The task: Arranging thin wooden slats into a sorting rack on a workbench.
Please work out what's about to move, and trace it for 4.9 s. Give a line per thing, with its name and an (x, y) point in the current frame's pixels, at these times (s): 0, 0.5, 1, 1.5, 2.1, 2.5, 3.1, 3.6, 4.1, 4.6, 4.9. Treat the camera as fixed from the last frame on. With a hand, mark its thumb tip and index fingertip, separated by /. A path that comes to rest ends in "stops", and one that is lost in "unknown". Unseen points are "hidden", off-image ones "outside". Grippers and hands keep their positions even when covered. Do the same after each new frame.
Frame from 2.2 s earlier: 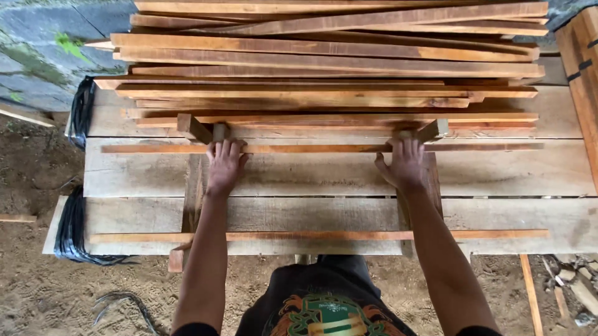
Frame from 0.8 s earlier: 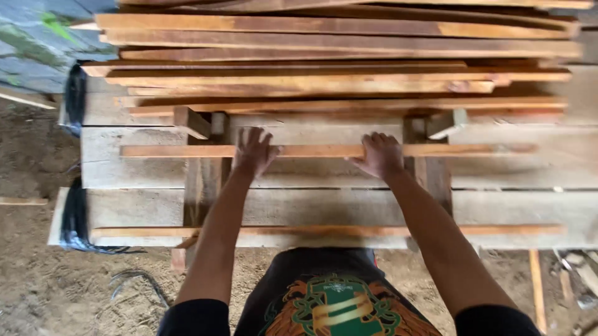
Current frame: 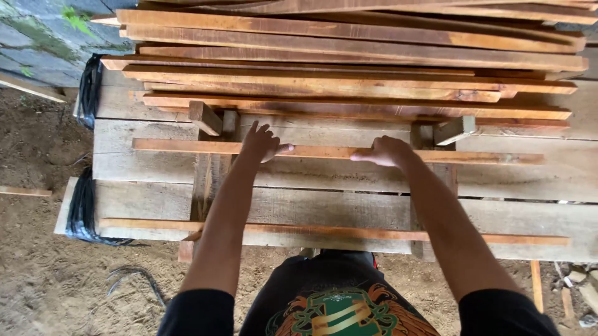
reddish-brown wooden slat: (335, 152) (331, 157) (336, 161) (332, 166) (332, 173) (330, 183) (335, 196) (335, 206) (333, 217) (332, 224) (332, 223)
left hand: (292, 146)/(275, 142) (284, 161)/(272, 155) (273, 166)/(267, 161) (288, 173)/(275, 153) (286, 170)/(275, 162) (283, 183)/(276, 165) (280, 195)/(278, 184) (279, 194)/(276, 190) (275, 192)/(271, 195) (271, 192)/(269, 203) (271, 196)/(267, 201)
right hand: (353, 160)/(379, 165) (350, 166)/(373, 157) (357, 178)/(373, 172) (365, 170)/(374, 168) (357, 177)/(371, 172) (365, 182)/(368, 172) (364, 197)/(370, 181) (357, 202)/(372, 196) (361, 200)/(375, 205) (367, 202)/(378, 212) (372, 204)/(382, 211)

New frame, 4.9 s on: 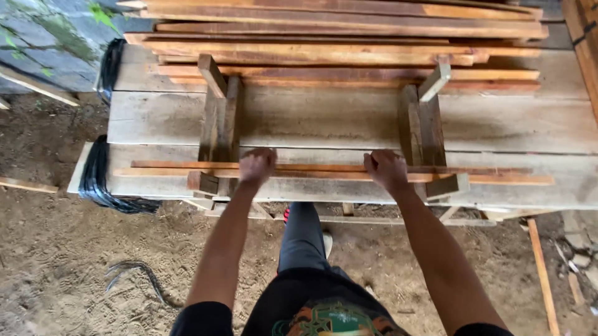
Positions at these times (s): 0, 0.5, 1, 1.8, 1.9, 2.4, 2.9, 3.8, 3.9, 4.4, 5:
long orange wooden slat: (340, 49) (340, 49) (340, 49) (340, 49) (340, 49) (338, 45) (347, 50) (332, 103) (329, 105) (330, 104) (328, 116)
left hand: (273, 153)/(270, 159) (269, 163)/(254, 174) (265, 162)/(254, 174) (285, 124)/(275, 129) (278, 102)/(269, 107) (265, 62)/(263, 43) (268, 55)/(263, 45) (284, 111)/(272, 101) (281, 114)/(276, 97) (284, 100)/(277, 86) (278, 118)/(274, 103)
right hand: (365, 156)/(375, 163) (376, 166)/(390, 170) (381, 165)/(394, 182) (362, 113)/(368, 122) (365, 93)/(371, 98) (374, 56)/(383, 41) (379, 60)/(391, 50) (357, 110)/(366, 100) (356, 112)/(363, 102) (359, 104)/(361, 107) (361, 119)/(364, 108)

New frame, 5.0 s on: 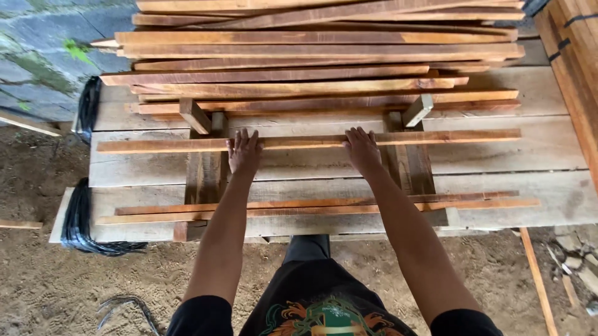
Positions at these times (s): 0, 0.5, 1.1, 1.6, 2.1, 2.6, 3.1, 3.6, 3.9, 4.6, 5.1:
long orange wooden slat: (311, 142) (312, 153) (312, 157) (314, 154) (313, 161) (314, 163) (313, 172) (314, 175) (314, 182) (314, 190) (315, 187)
left hand: (262, 145)/(257, 131) (261, 161)/(260, 150) (258, 163)/(253, 161) (265, 177)/(256, 161) (258, 180)/(253, 162) (255, 179)/(253, 170) (259, 178)/(255, 176) (268, 179)/(261, 172) (267, 178)/(258, 185) (266, 184)/(257, 199) (264, 181)/(257, 190)
right hand: (344, 144)/(346, 132) (349, 154)/(353, 151) (348, 161)/(349, 155) (347, 157)/(347, 149) (345, 164)/(350, 156) (339, 166)/(349, 160) (340, 178)/(348, 167) (335, 178)/(344, 168) (339, 173)/(348, 178) (335, 182)/(348, 197) (335, 182)/(351, 197)

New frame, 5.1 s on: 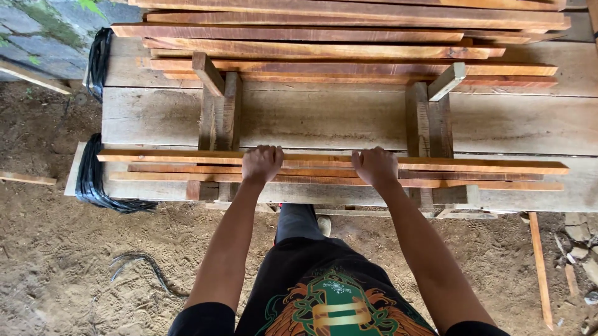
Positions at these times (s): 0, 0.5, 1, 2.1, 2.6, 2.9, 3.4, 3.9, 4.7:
left hand: (279, 151)/(271, 161) (276, 150)/(270, 159) (280, 152)/(271, 165) (277, 151)/(273, 158) (256, 150)/(248, 162) (253, 156)/(246, 167) (251, 155)/(246, 166) (252, 156)/(249, 165) (254, 157)/(254, 164)
right hand: (352, 157)/(367, 173) (360, 153)/(367, 161) (356, 154)/(366, 164) (357, 151)/(365, 160) (380, 154)/(392, 170) (378, 155)/(389, 174) (379, 153)/(389, 172) (382, 147)/(388, 166) (391, 158)/(397, 160)

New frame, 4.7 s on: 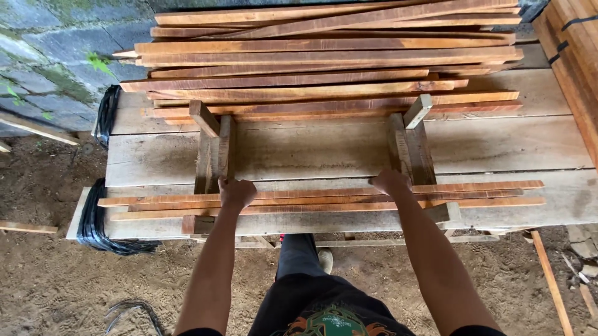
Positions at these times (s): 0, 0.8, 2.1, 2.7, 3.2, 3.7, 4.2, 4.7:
pale brown wooden slat: (330, 58) (330, 58) (330, 58) (330, 58) (330, 58) (324, 49) (333, 62) (319, 79)
left hand: (246, 188)/(247, 195) (242, 184)/(245, 187) (242, 178)/(245, 184) (256, 183)/(258, 185) (259, 113)/(262, 110) (268, 64)/(268, 43) (265, 75)/(262, 56) (259, 91)/(254, 74)
right hand: (376, 183)/(383, 184) (373, 171)/(376, 183) (367, 170)/(375, 180) (363, 173)/(374, 177) (363, 102)/(365, 101) (359, 58)/(365, 37) (362, 62)/(371, 53) (364, 78)/(378, 66)

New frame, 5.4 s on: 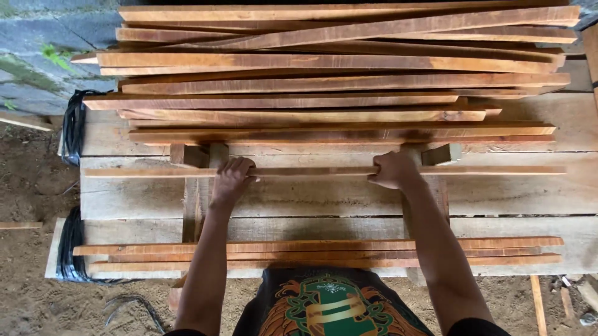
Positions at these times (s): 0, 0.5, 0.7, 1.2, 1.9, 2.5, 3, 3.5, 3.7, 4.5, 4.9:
left hand: (256, 179)/(252, 167) (273, 181)/(258, 185) (274, 181)/(259, 182) stops

